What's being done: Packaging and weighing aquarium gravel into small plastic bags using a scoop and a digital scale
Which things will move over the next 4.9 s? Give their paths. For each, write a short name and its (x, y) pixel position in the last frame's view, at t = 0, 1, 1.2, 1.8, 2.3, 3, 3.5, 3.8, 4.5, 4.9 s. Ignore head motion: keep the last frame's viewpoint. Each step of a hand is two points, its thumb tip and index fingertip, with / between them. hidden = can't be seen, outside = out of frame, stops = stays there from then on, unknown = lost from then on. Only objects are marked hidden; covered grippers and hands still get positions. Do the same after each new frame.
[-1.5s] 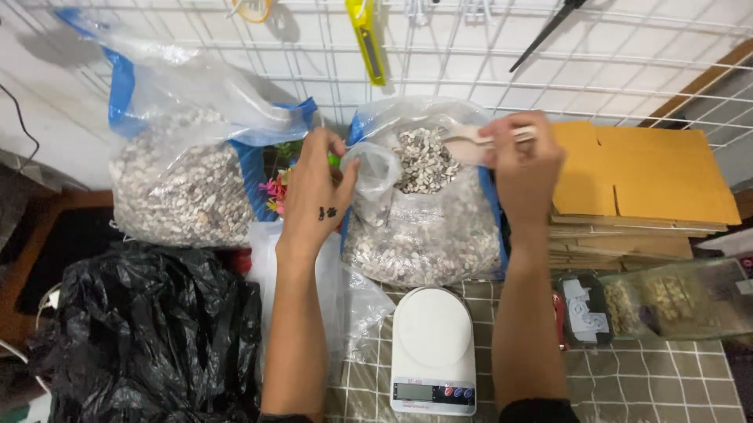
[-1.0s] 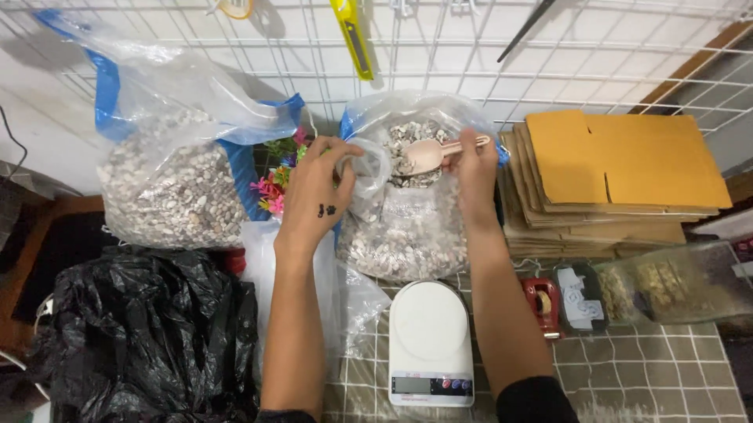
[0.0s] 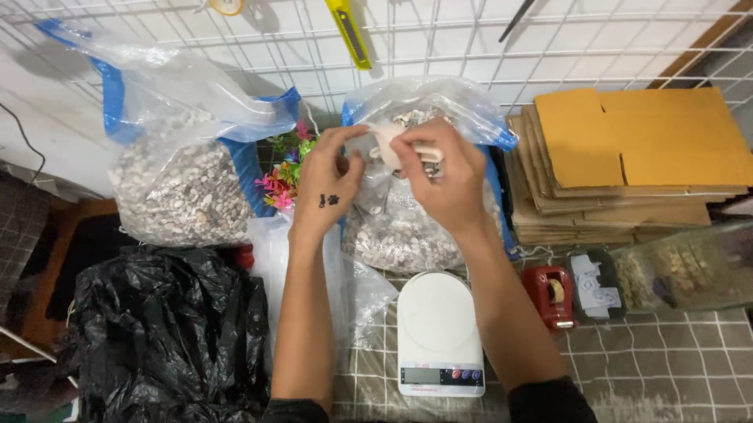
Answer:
pale pink plastic scoop: (398, 148) (445, 143) (445, 136) (448, 119) (397, 138) (447, 136) (444, 135) (462, 118) (413, 130) (416, 123)
small clear plastic bag of gravel: (373, 179) (360, 171) (365, 170) (370, 170) (368, 180) (368, 169) (370, 172) (368, 170) (370, 181) (367, 175)
left hand: (353, 153)/(368, 130) (333, 158)/(344, 140) (337, 160)/(346, 143) (346, 153)/(361, 132) (347, 155)/(359, 132) (348, 154)/(362, 133) (351, 158)/(367, 134) (343, 150)/(362, 131) (347, 151)/(363, 129) (337, 155)/(359, 133)
right hand: (399, 141)/(404, 142) (466, 111)/(467, 121) (474, 114)/(480, 112) (477, 95)/(482, 86) (407, 133)/(404, 126) (462, 119)/(462, 118) (471, 119)/(468, 119) (497, 102)/(493, 105) (441, 109)/(438, 111) (438, 113)/(432, 111)

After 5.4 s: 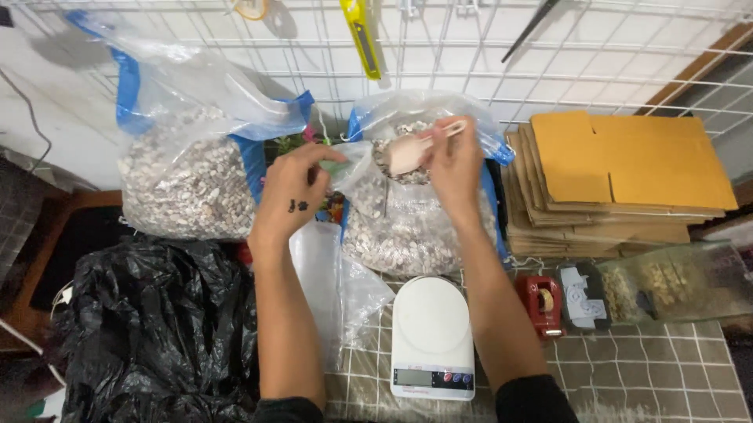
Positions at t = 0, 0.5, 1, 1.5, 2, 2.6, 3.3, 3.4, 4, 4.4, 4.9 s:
pale pink plastic scoop: (420, 146) (452, 153) (431, 143) (459, 119) (435, 127) (437, 157) (436, 155) (454, 148) (435, 149) (436, 150) (466, 135)
small clear plastic bag of gravel: (361, 179) (366, 179) (364, 176) (378, 171) (375, 171) (360, 178) (364, 175) (364, 176) (366, 179) (369, 175) (381, 170)
left hand: (318, 172)/(346, 165) (327, 176)/(348, 162) (335, 166)/(351, 152) (359, 156)/(371, 132) (353, 158)/(370, 136) (322, 173)/(348, 144) (337, 166)/(349, 161) (332, 171)/(350, 163) (341, 178)/(356, 163) (346, 168)/(360, 150) (348, 165)/(368, 116)
right hand: (436, 126)/(439, 126) (475, 127)/(468, 132) (458, 136)/(470, 126) (499, 109)/(514, 97) (460, 121)/(468, 89) (453, 132)/(448, 105) (444, 139)/(440, 107) (467, 123)/(468, 95) (426, 146)/(436, 148) (430, 148)/(438, 146) (468, 123)/(474, 121)

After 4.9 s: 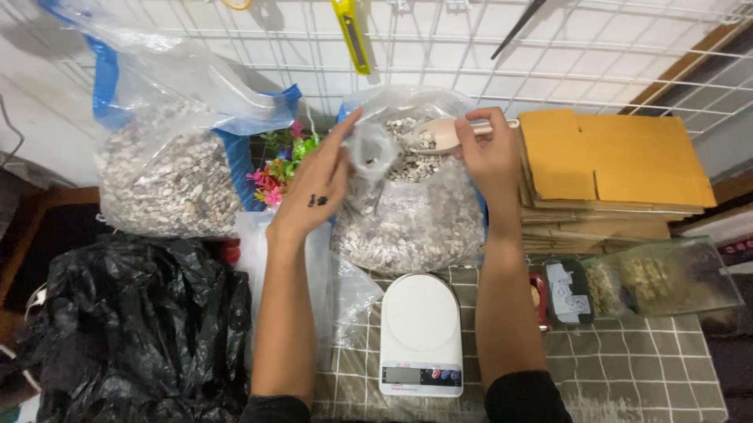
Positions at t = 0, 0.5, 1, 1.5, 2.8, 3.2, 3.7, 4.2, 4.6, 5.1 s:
pale pink plastic scoop: (455, 133) (410, 132) (431, 116) (458, 127) (448, 125) (417, 124) (418, 114) (433, 132) (422, 135) (439, 144)
left hand: (336, 162)/(356, 112) (340, 163)/(353, 106) (334, 174)/(363, 123) (335, 172)/(358, 135) (345, 153)/(365, 131) (346, 148)/(364, 129) (342, 143)/(355, 128) (348, 138)/(346, 134) (357, 149)/(357, 132) (383, 198)/(370, 139)
right hand: (457, 121)/(463, 119) (414, 133)/(442, 83) (427, 105)/(529, 76) (454, 125)/(488, 100) (460, 113)/(497, 87) (423, 114)/(481, 70) (415, 113)/(447, 102) (438, 120)/(441, 103) (422, 136)/(416, 99) (452, 120)/(463, 93)

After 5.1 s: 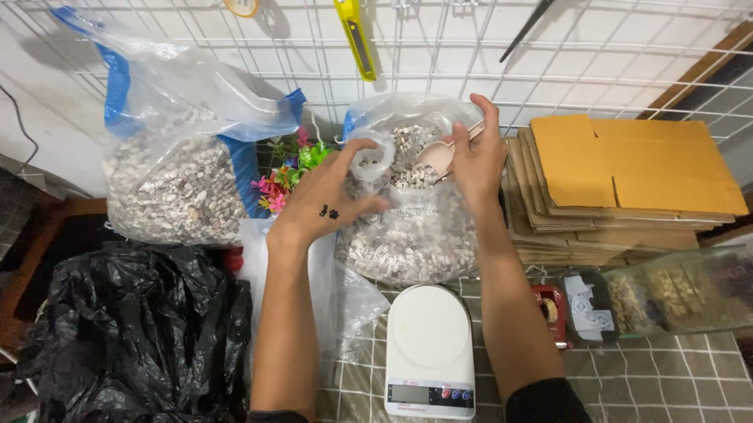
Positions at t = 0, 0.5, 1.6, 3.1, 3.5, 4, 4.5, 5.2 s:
pale pink plastic scoop: (448, 152) (462, 146) (432, 139) (460, 149) (468, 143) (472, 126) (467, 126) (458, 166)
small clear plastic bag of gravel: (369, 176) (389, 173) (383, 171) (386, 182) (390, 182) (393, 172) (393, 174) (395, 203)
left hand: (389, 206)/(375, 146) (388, 185)/(395, 179) (383, 147)/(386, 149) (366, 155)/(371, 159) (370, 153)/(387, 155) (375, 154)/(389, 119) (357, 182)/(391, 137) (380, 183)/(391, 186)
right hand: (460, 127)/(472, 99) (484, 121)/(511, 112) (448, 109)/(448, 110) (479, 126)/(490, 118) (496, 123)/(504, 121) (502, 104)/(499, 100) (495, 104)/(493, 100) (463, 158)/(490, 162)

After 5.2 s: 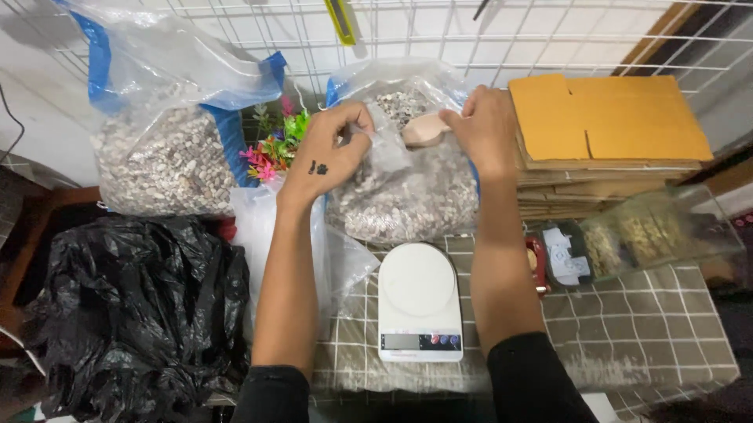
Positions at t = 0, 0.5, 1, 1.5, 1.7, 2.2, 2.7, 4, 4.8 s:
small clear plastic bag of gravel: (376, 155) (407, 206) (443, 225) (346, 255) (376, 237) (474, 222) (476, 225) (488, 259) (480, 249)
left hand: (361, 137)/(371, 139) (398, 166)/(417, 167) (448, 229)/(485, 174) (418, 136)/(427, 127) (348, 199)/(354, 177) (439, 350)/(442, 318) (436, 323)/(439, 295) (396, 313)/(423, 305) (384, 254)/(409, 240)
right hand: (442, 117)/(468, 119) (436, 210)/(440, 177) (446, 207)/(435, 203) (364, 243)/(346, 239) (389, 227)/(377, 207) (486, 218)/(500, 192) (502, 219)/(523, 202) (520, 252)/(526, 236) (503, 245)/(523, 222)

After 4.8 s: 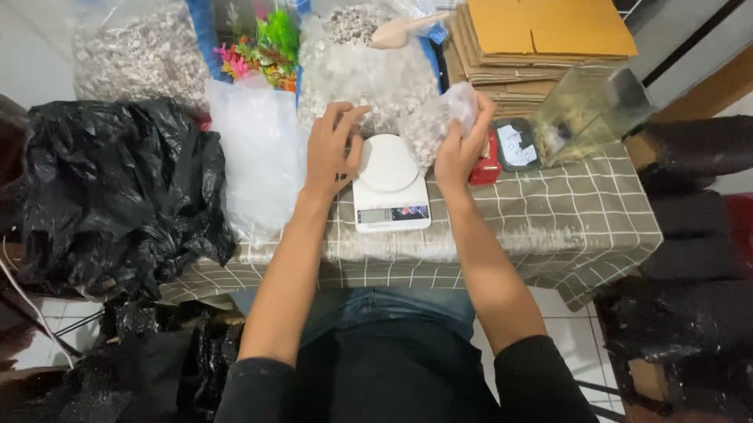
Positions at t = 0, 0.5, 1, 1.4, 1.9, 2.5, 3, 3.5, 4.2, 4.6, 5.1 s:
pale pink plastic scoop: (405, 29) (405, 29) (405, 29) (405, 29) (404, 32) (402, 25) (458, 33) (441, 57) outside (478, 73) (491, 76)
small clear plastic bag of gravel: (435, 123) (431, 125) (387, 143) (384, 143) (384, 143) (384, 143) (384, 143) (384, 143) (384, 143) (384, 143) (397, 150)
left hand: (349, 128)/(371, 108) (350, 119)/(367, 105) (342, 119)/(361, 100) (347, 103)/(354, 76) (349, 93)/(360, 83) (353, 102)/(359, 98) (353, 107)/(363, 102) (353, 104)/(366, 100) (351, 105)/(364, 101) (356, 105)/(366, 99) (412, 121)/(428, 104)
right hand: (456, 124)/(473, 97) (453, 122)/(466, 91) (399, 128)/(404, 94) (457, 86)/(449, 71) (409, 41)/(420, 26) (405, 32)/(405, 17) (488, 26)/(492, 27) (465, 22)/(465, 32) outside (531, 51)/(536, 26) (549, 60)/(567, 38)

